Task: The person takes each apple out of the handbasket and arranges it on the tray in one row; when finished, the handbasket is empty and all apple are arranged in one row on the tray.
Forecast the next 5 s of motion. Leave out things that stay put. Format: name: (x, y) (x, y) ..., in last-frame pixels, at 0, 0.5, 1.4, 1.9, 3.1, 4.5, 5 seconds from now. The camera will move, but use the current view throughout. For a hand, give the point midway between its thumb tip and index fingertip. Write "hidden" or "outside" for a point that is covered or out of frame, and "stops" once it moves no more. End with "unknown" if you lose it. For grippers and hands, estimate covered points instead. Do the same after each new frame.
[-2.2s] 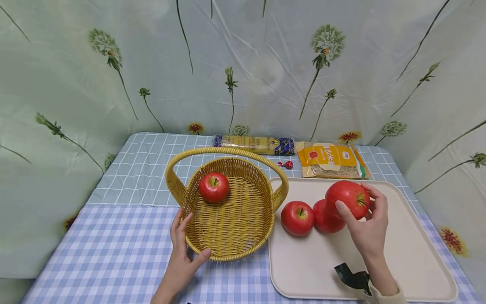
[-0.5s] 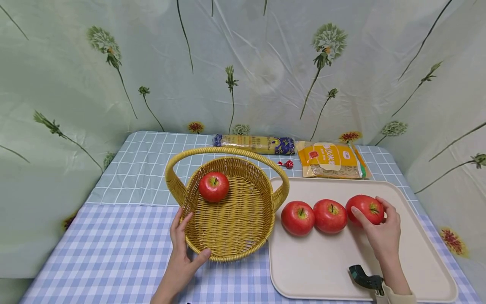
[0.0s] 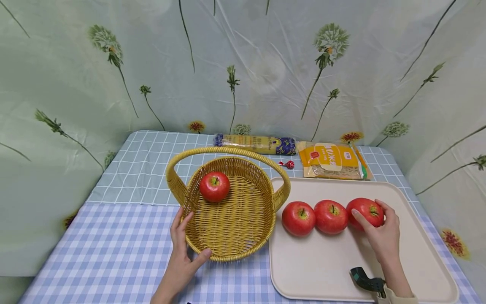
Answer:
right hand: (369, 207) (367, 209) (367, 209) (372, 209) (294, 213) (212, 195) (208, 188)

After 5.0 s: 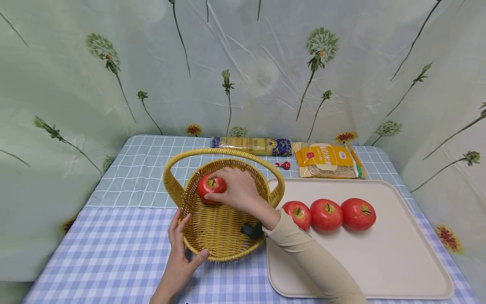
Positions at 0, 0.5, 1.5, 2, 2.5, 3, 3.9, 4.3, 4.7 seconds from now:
red apple: (211, 189) (210, 188) (209, 188) (209, 187) (211, 191) (216, 196) (216, 193) (220, 192) (224, 194)
right hand: (204, 189) (205, 187) (203, 187) (203, 187) (204, 191) (209, 197) (208, 193) (212, 192) (216, 192)

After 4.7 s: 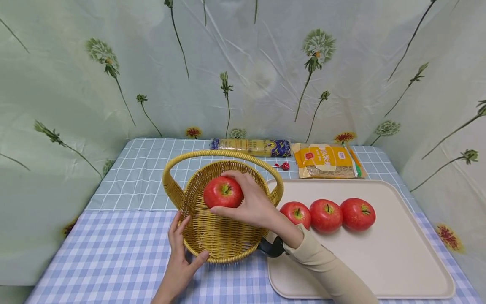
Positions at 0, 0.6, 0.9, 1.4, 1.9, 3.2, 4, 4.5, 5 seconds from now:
red apple: (223, 195) (231, 202) (236, 207) (248, 213) (262, 217) (326, 200) (375, 190) (393, 194) (393, 201)
right hand: (215, 194) (222, 201) (228, 205) (241, 212) (255, 216) (326, 193) (379, 185) (399, 191) (400, 196)

